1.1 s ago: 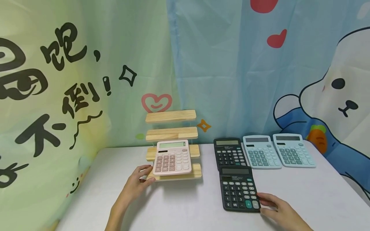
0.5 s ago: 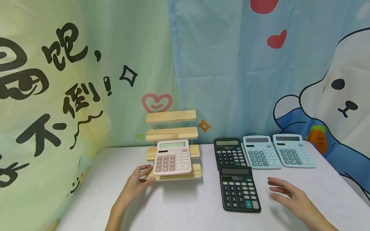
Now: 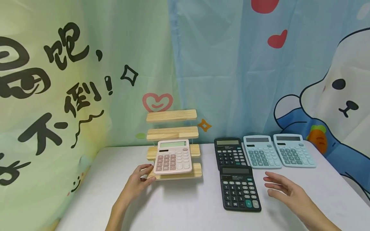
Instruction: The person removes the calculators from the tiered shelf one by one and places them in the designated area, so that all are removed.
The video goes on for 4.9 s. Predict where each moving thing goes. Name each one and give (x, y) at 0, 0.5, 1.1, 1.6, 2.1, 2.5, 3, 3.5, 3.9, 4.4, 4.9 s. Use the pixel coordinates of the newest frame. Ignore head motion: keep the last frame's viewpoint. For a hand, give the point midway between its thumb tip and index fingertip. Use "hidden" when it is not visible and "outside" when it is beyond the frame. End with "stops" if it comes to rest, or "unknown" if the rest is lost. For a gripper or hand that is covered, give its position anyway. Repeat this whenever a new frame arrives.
pink calculator: (173, 157) (173, 157) (173, 157) (173, 157) (173, 157) (173, 157) (173, 157) (174, 157) (174, 158) (178, 160) (191, 161)
right hand: (266, 177) (256, 174) (221, 176) (197, 165) (191, 160) (190, 161) (190, 161) (191, 162) (191, 163) (196, 165) (210, 167)

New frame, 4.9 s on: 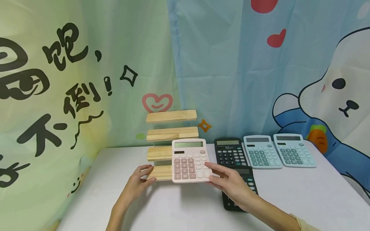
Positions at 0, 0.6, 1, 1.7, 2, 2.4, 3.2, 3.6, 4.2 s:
pink calculator: (191, 161) (220, 168) (236, 170) (254, 170) (263, 171) (269, 173) (278, 181) (276, 184) (276, 185)
right hand: (210, 167) (239, 174) (254, 177) (274, 178) (285, 180) (293, 182) (303, 189) (301, 190) (298, 191)

